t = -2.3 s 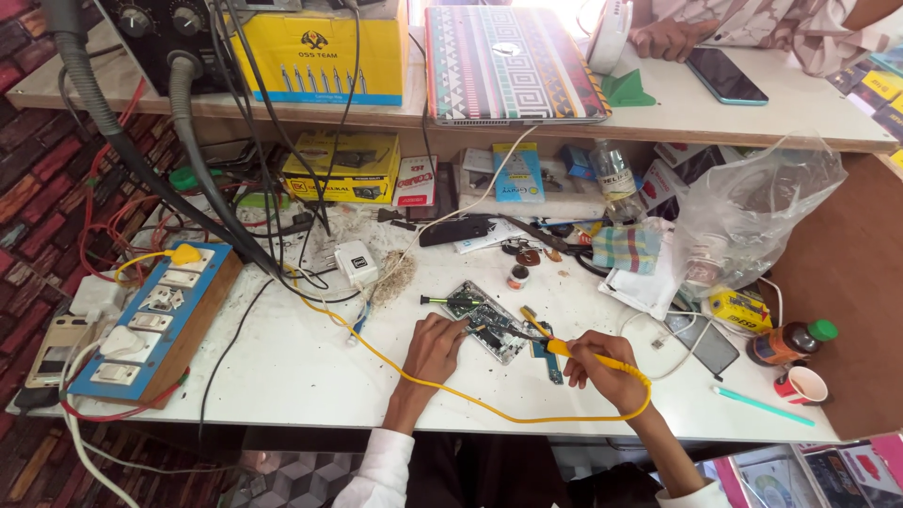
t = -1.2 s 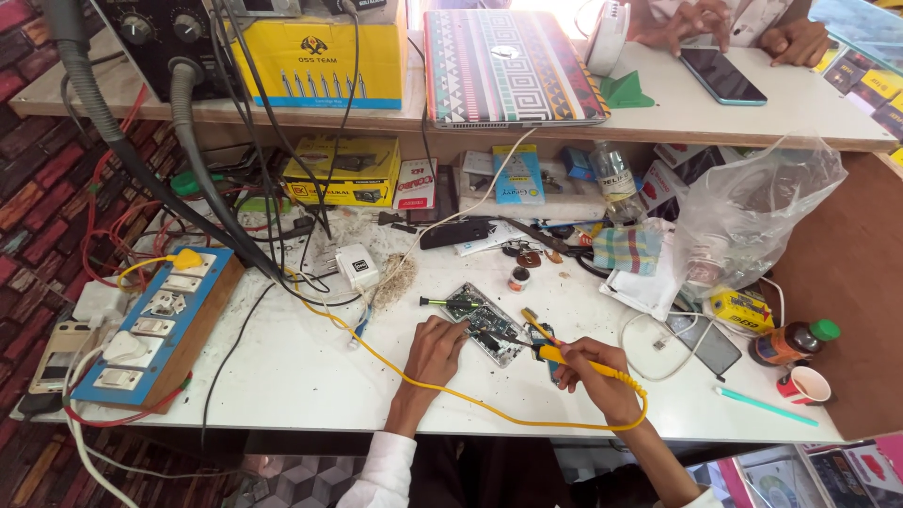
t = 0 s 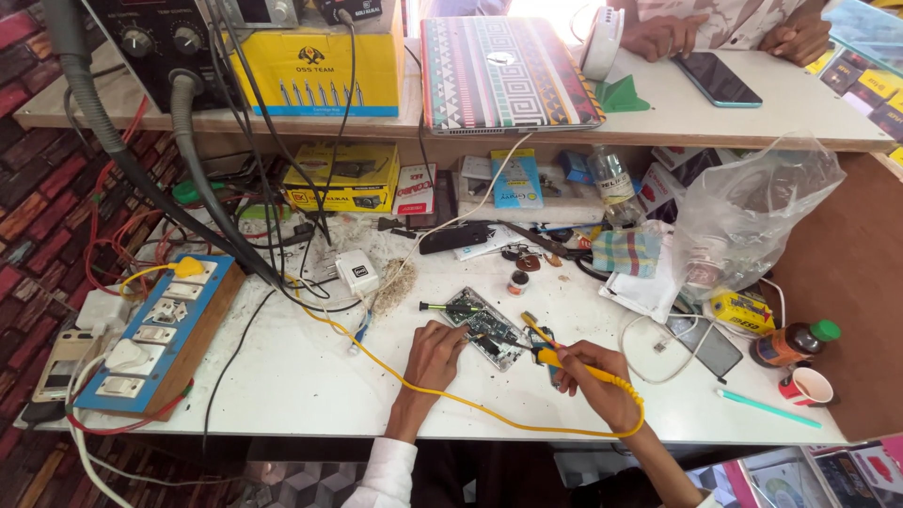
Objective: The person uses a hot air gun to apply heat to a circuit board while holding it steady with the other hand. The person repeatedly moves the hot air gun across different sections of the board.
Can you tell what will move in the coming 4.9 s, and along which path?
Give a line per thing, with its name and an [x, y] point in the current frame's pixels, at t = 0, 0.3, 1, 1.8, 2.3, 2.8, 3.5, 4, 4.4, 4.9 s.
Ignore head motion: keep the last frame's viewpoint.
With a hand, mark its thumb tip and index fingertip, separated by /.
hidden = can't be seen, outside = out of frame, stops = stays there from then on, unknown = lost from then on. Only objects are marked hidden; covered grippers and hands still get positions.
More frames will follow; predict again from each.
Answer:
yellow soldering iron: [564, 363] [578, 356] [580, 358] [571, 361] [575, 354] [582, 356] [557, 368] [554, 367] [551, 370] [549, 377]
right hand: [565, 355]/[555, 362] [578, 349]/[569, 356] [579, 351]/[571, 359] [566, 363]/[562, 361] [571, 351]/[568, 361] [586, 347]/[574, 355] [556, 361]/[548, 367] [553, 363]/[547, 366] [550, 367]/[544, 368] [542, 380]/[538, 370]

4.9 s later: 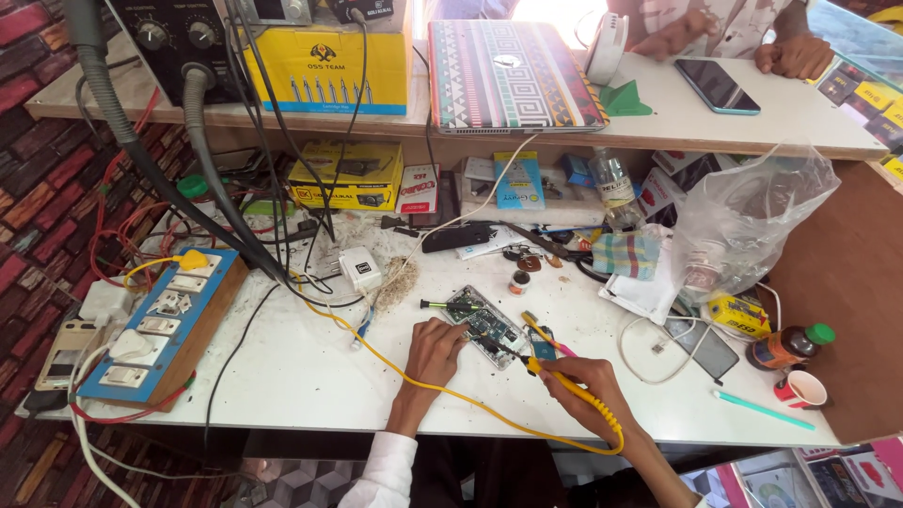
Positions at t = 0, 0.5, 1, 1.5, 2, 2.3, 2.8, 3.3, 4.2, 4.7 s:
yellow soldering iron: [550, 373] [572, 358] [575, 364] stops
left hand: [463, 344]/[467, 328] [461, 343]/[466, 326] [462, 342]/[466, 325] [462, 343]/[465, 327] [460, 341]/[464, 327] [458, 341]/[462, 324] [459, 340]/[463, 322] [460, 340]/[463, 316] [456, 325]/[459, 301] [458, 328]/[461, 303]
right hand: [543, 375]/[539, 365] [574, 358]/[565, 350] [575, 363]/[568, 359] stops

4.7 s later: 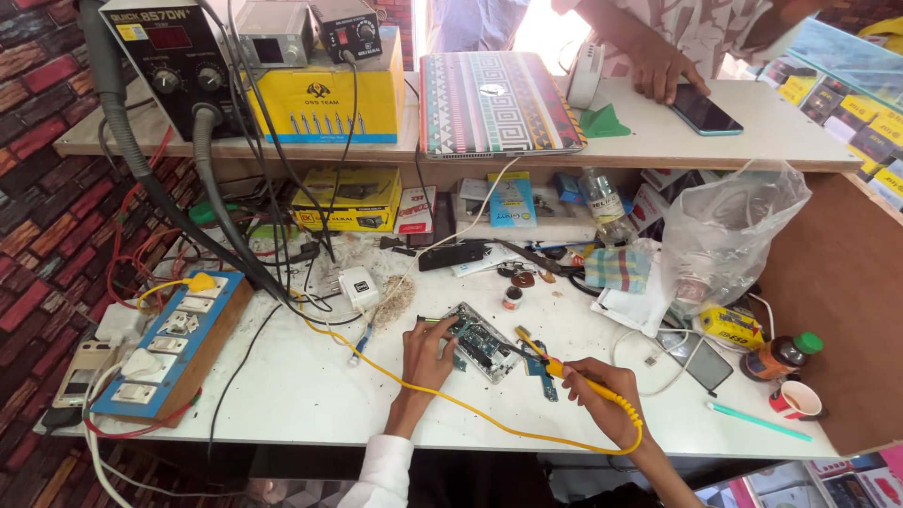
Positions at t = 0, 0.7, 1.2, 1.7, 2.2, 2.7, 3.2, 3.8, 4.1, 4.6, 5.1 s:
yellow soldering iron: [569, 374] [567, 375] [564, 377] [562, 376] [558, 357] [556, 352] [549, 334] [542, 323] [542, 327] [540, 327] [532, 326]
small green circuit board: [459, 360] [435, 322] [446, 321] stops
left hand: [454, 342]/[456, 317] [445, 328]/[435, 310] [448, 336]/[443, 315] [445, 336]/[441, 317] [443, 333]/[439, 321] stops
right hand: [567, 372]/[561, 370] [565, 372]/[560, 371] [562, 375]/[558, 375] [561, 367]/[559, 381] [554, 352]/[554, 362] [553, 343]/[552, 360] [545, 328]/[546, 338] [533, 318]/[543, 330] [534, 325]/[545, 336] [531, 325]/[541, 335] [526, 320]/[536, 334]

